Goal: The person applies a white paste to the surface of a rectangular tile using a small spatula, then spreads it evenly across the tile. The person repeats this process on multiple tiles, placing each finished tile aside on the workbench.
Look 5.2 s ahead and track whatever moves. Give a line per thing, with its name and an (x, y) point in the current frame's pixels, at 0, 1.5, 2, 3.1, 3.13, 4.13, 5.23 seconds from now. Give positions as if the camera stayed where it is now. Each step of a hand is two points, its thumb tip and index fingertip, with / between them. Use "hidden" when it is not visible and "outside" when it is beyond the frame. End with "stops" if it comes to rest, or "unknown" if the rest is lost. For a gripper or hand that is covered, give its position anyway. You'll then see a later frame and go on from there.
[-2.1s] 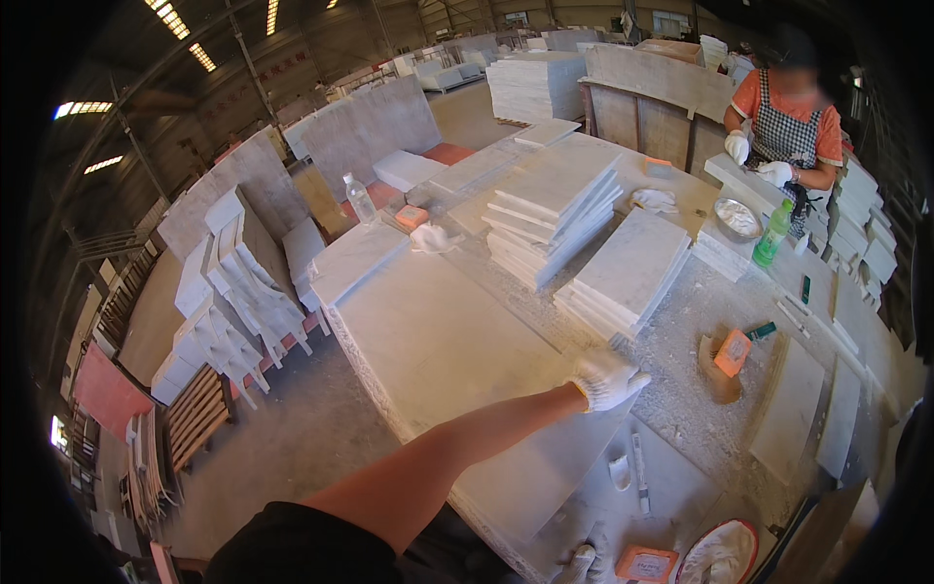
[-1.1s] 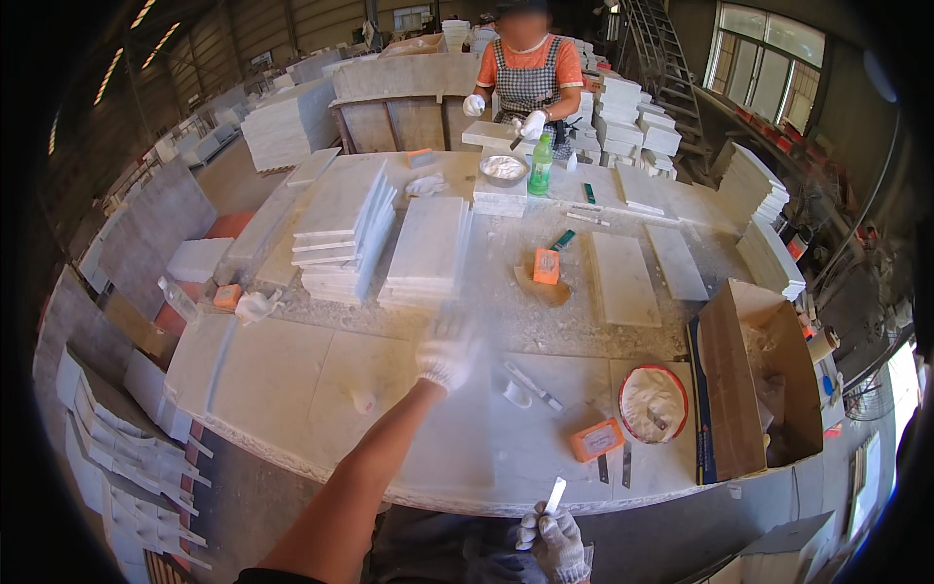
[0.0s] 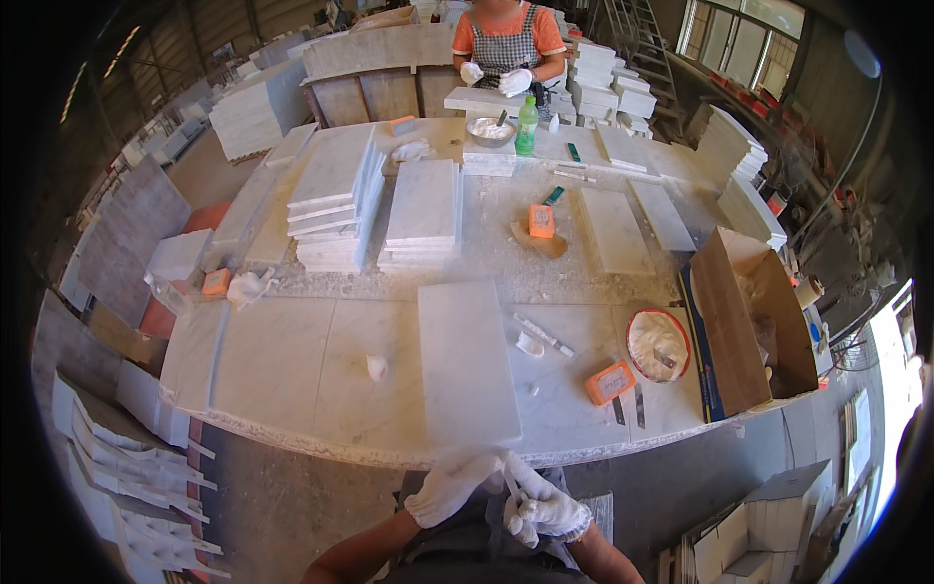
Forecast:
small flat metal spatula blade: (511, 483) (569, 413) (558, 411) (580, 402) (581, 401) (567, 405) (583, 420)
left hand: (491, 470)/(504, 464) (486, 319)/(473, 291) (501, 294)/(486, 265) (501, 460)/(497, 447) (500, 454)/(497, 437) (480, 304)/(462, 276) (429, 474)/(429, 472)
right hand: (527, 507)/(498, 454) (565, 426)/(562, 420) (548, 424)/(554, 407) (569, 416)/(573, 403) (568, 416)/(573, 404) (558, 417)/(557, 412) (573, 438)/(574, 427)

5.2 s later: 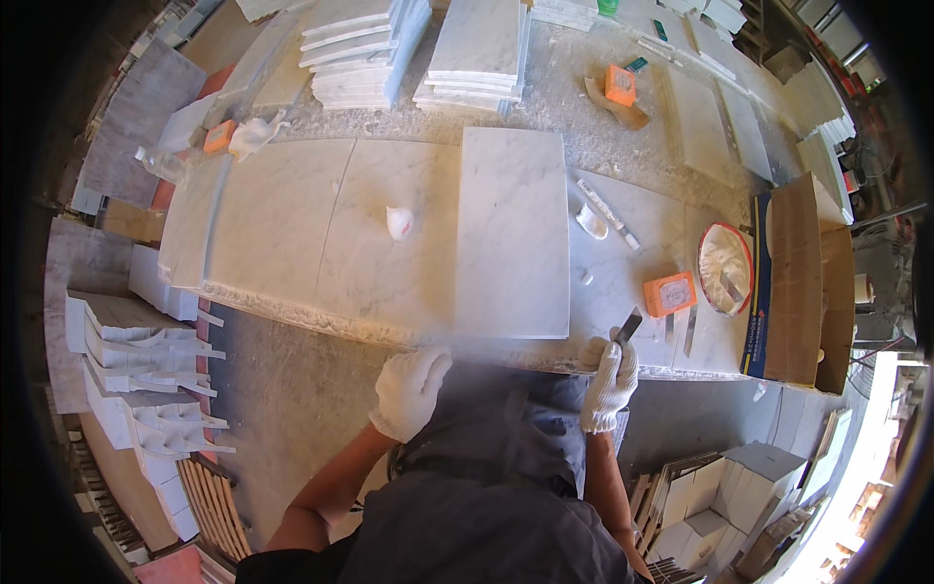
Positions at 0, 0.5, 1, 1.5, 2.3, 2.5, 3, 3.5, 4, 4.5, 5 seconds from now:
small flat metal spatula blade: (629, 327) (629, 343) (608, 353) (550, 340) (516, 347) (515, 359) (478, 252) (477, 274) (477, 295) (476, 316) (600, 317)
left hand: (447, 363)/(446, 360) (444, 362)/(447, 348) (442, 359)/(447, 341) (454, 343)/(443, 312) (463, 296)/(446, 268) (466, 295)/(451, 274) (454, 288)/(446, 279) (452, 293)/(446, 285) (448, 290)/(445, 287) (448, 289)/(442, 284) (450, 292)/(434, 276)
right hand: (614, 346)/(616, 332) (615, 363)/(609, 348) (597, 371)/(589, 356) (552, 359)/(550, 347) (525, 365)/(521, 346) (530, 374)/(524, 356) (493, 271)/(494, 255) (510, 153)/(518, 138) (504, 170)/(511, 159) (497, 332)/(493, 308) (596, 333)/(587, 324)

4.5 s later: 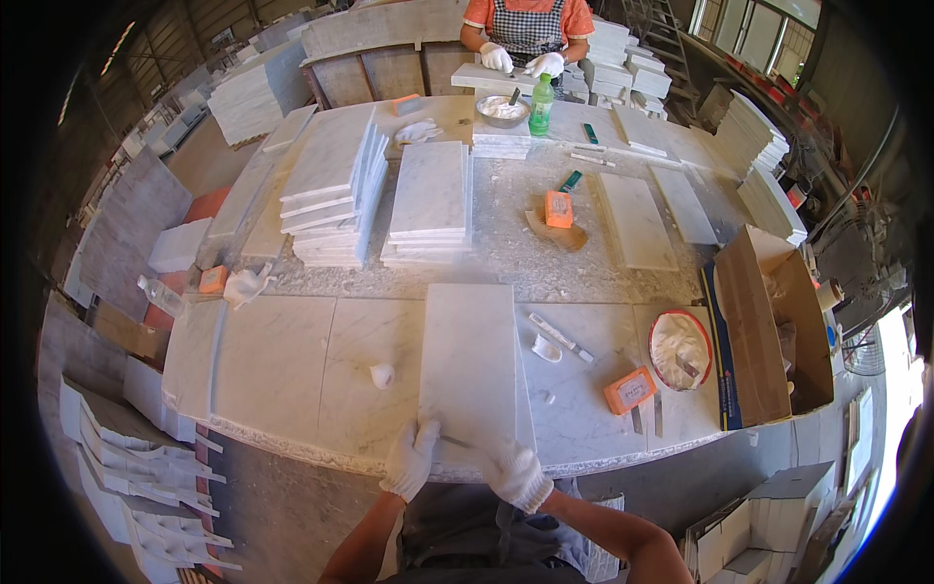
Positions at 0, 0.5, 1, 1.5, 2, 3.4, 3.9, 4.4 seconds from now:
small flat metal spatula blade: (458, 444) (569, 425) (564, 338) (559, 344) (557, 348) (560, 335) stops
left hand: (432, 424)/(427, 420) (434, 426)/(419, 413) (464, 468)/(455, 440) (518, 387)/(510, 345) (511, 297)/(490, 267) (394, 479)/(392, 481) (398, 472)/(397, 458) (430, 438)/(411, 422)
right hand: (479, 455)/(472, 436) (567, 440)/(558, 433) (566, 357)/(568, 348) (563, 363)/(564, 345) (559, 364)/(560, 345) (563, 353)/(563, 342) stops

